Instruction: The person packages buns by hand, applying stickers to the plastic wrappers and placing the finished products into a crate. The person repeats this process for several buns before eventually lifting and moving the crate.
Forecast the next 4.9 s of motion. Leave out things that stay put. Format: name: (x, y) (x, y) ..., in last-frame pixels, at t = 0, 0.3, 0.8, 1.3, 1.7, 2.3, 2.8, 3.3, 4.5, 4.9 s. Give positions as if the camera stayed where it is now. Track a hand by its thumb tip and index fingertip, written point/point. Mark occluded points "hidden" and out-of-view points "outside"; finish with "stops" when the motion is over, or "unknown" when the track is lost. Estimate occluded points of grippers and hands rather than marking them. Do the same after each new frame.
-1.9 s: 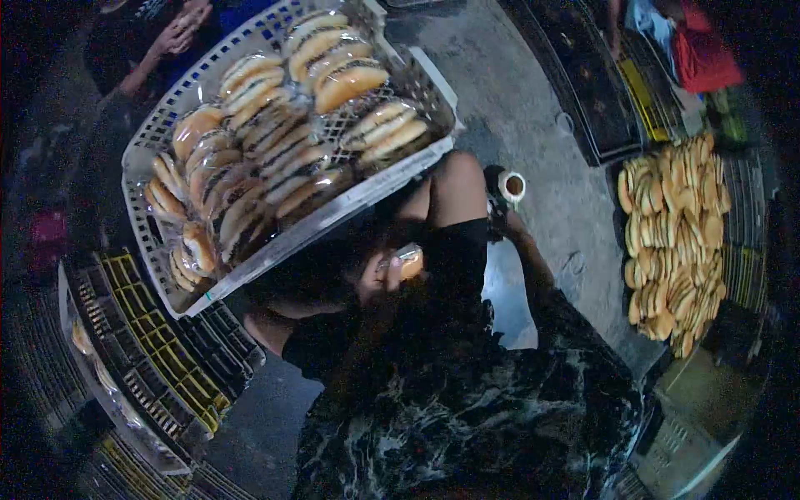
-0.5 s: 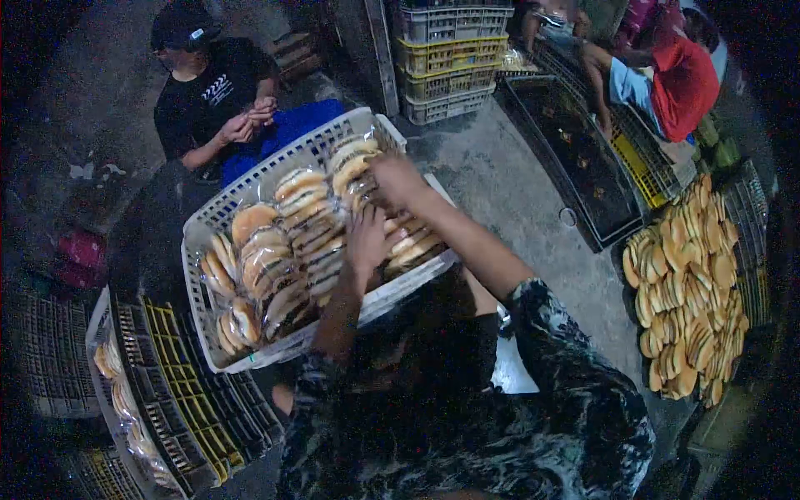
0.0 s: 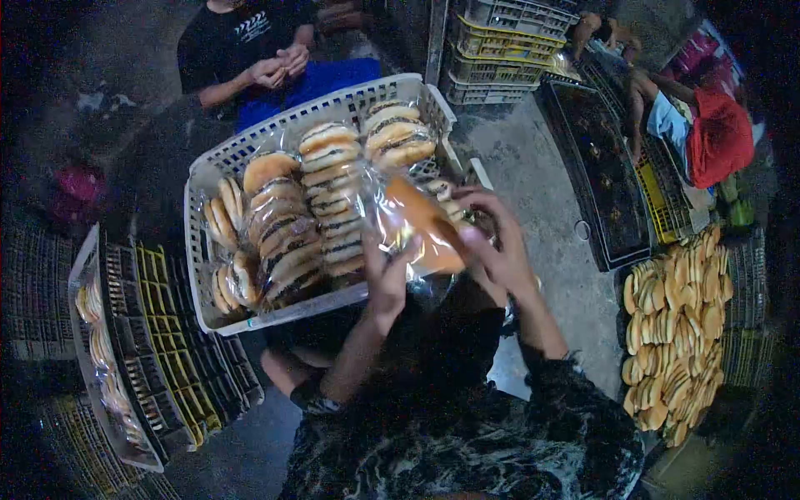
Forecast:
plastic-wrapped filled bun: (419, 227) (430, 322) (419, 349) (421, 361) (420, 366) (434, 349) (425, 329) (454, 326) (419, 176) (419, 176)
plastic-wrapped filled bun: (404, 151) (404, 151) (404, 151) (404, 151) (404, 151) (404, 151) (404, 151) (404, 151) (401, 184) (434, 303)
left hand: (414, 240)/(388, 209) (432, 343)/(392, 288) (414, 348)/(393, 306) (399, 330)/(389, 318) (410, 350)/(405, 344) (428, 349)/(431, 347) (410, 318)/(407, 311) (451, 332)/(440, 316) (391, 188)/(387, 175) (418, 339)/(390, 289)
right hand: (453, 241)/(457, 215) (459, 292)/(459, 291) (421, 314)/(411, 317) (407, 334)/(408, 328) (420, 349)/(419, 343) (502, 309)/(508, 302) (522, 337)/(526, 337) (459, 308)/(450, 296) (442, 188)/(446, 165) (461, 284)/(461, 284)

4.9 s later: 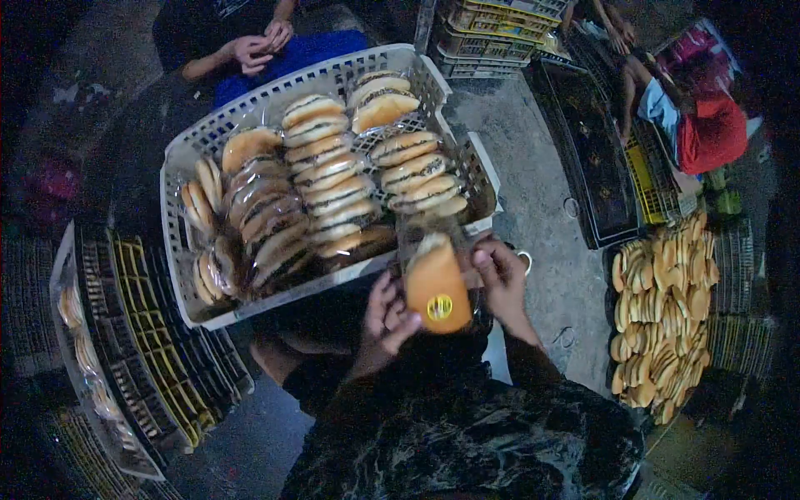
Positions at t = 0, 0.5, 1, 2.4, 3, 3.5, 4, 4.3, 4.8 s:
plastic-wrapped filled bun: (436, 285) (417, 330) (424, 347) (417, 304) (437, 295) (407, 117) (416, 144) (392, 126) (392, 126)
plastic-wrapped filled bun: (385, 112) (385, 112) (385, 112) (385, 112) (385, 112) (385, 112) (378, 107) (420, 188) (443, 289)
left hand: (422, 325)/(389, 271) (406, 334)/(381, 285) (403, 330)/(406, 320) (410, 286)/(404, 283) (460, 302)/(447, 280) (414, 111)/(399, 94) (398, 111)/(382, 121) (397, 209)/(394, 183) (400, 345)/(377, 282)
right hand: (468, 265)/(466, 265) (424, 299)/(415, 302) (420, 328)/(416, 319) (518, 317)/(523, 316) (443, 275)/(432, 256) (435, 101)/(441, 81) (397, 93)/(394, 69) (471, 183)/(472, 162) (468, 291)/(463, 294)

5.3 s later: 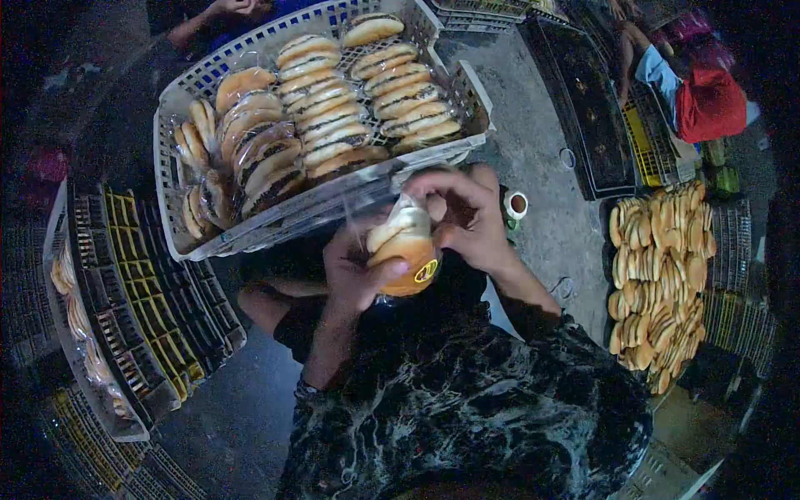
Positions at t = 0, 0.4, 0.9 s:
plastic-wrapped filled bun: (405, 252) (426, 270) (408, 269)
left hand: (390, 256)/(385, 219) (406, 231)/(399, 225) (413, 246)/(417, 248)
right hand: (424, 214)/(416, 188) (418, 215)/(419, 200) (430, 258)/(430, 243)

